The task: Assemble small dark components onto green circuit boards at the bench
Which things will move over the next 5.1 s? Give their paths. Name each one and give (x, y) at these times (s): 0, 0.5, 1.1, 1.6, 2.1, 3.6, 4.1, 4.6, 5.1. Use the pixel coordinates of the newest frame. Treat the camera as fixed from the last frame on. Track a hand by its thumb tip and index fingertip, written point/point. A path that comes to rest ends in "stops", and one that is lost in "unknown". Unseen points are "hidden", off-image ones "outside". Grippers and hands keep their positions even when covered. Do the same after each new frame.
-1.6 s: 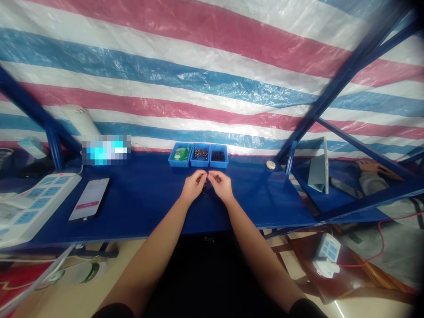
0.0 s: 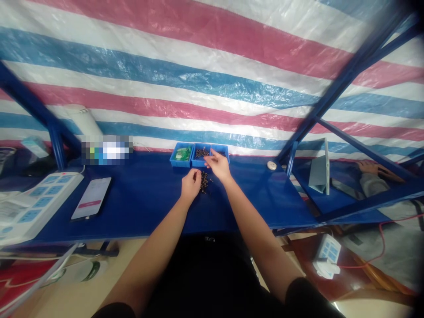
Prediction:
right hand: (206, 158)/(208, 150) (210, 181)/(209, 180) (209, 175)/(210, 173) stops

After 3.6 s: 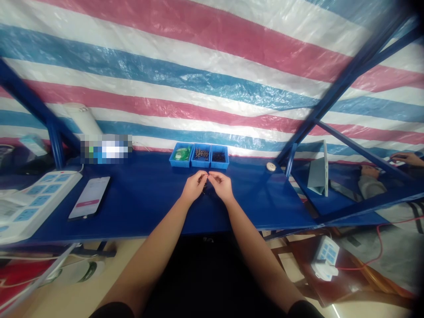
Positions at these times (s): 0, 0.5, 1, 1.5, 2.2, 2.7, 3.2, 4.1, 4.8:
small dark component: hidden hidden hidden hidden hidden (207, 195) (210, 175) stops
left hand: (207, 177)/(208, 177) (207, 177)/(208, 177) (207, 177)/(207, 176) (206, 176)/(206, 180) (200, 173)/(201, 180) (198, 173)/(200, 180) (207, 177)/(207, 176) stops
right hand: (209, 177)/(209, 173) (210, 177)/(209, 173) (210, 177)/(210, 174) (208, 179)/(208, 174) (208, 164)/(207, 160) (209, 197)/(207, 196) (211, 175)/(210, 176) stops

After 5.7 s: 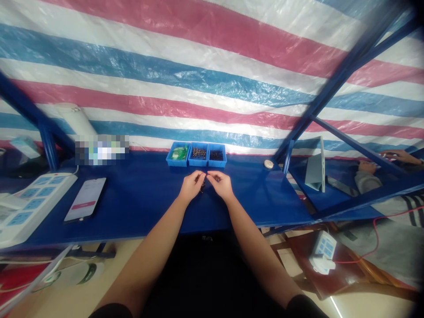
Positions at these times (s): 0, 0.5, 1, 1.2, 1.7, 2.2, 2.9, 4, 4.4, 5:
right hand: (209, 176)/(208, 173) (208, 177)/(207, 172) (209, 177)/(208, 173) (209, 176)/(208, 173) (209, 177)/(208, 173) (209, 176)/(208, 174) (209, 177)/(208, 173) (204, 177)/(199, 176) (208, 176)/(204, 173) (205, 177)/(203, 173)

